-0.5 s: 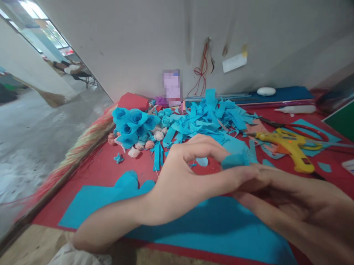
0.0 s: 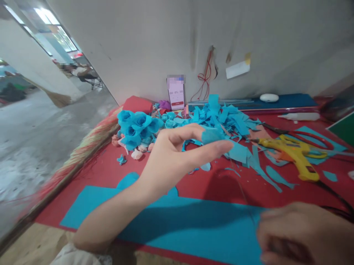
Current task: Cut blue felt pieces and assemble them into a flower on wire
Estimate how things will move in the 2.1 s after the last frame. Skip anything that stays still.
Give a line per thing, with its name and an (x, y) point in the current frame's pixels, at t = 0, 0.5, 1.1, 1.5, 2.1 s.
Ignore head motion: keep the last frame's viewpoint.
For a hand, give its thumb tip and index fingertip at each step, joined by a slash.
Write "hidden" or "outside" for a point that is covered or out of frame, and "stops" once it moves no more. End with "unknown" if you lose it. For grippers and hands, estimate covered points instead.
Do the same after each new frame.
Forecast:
small blue felt flower bud: (212, 136) (244, 169) (252, 175) (246, 172) (246, 168)
left hand: (230, 144)/(223, 155) (260, 185)/(244, 192) (273, 202)/(262, 201) (266, 190)/(263, 197) (259, 183)/(261, 195)

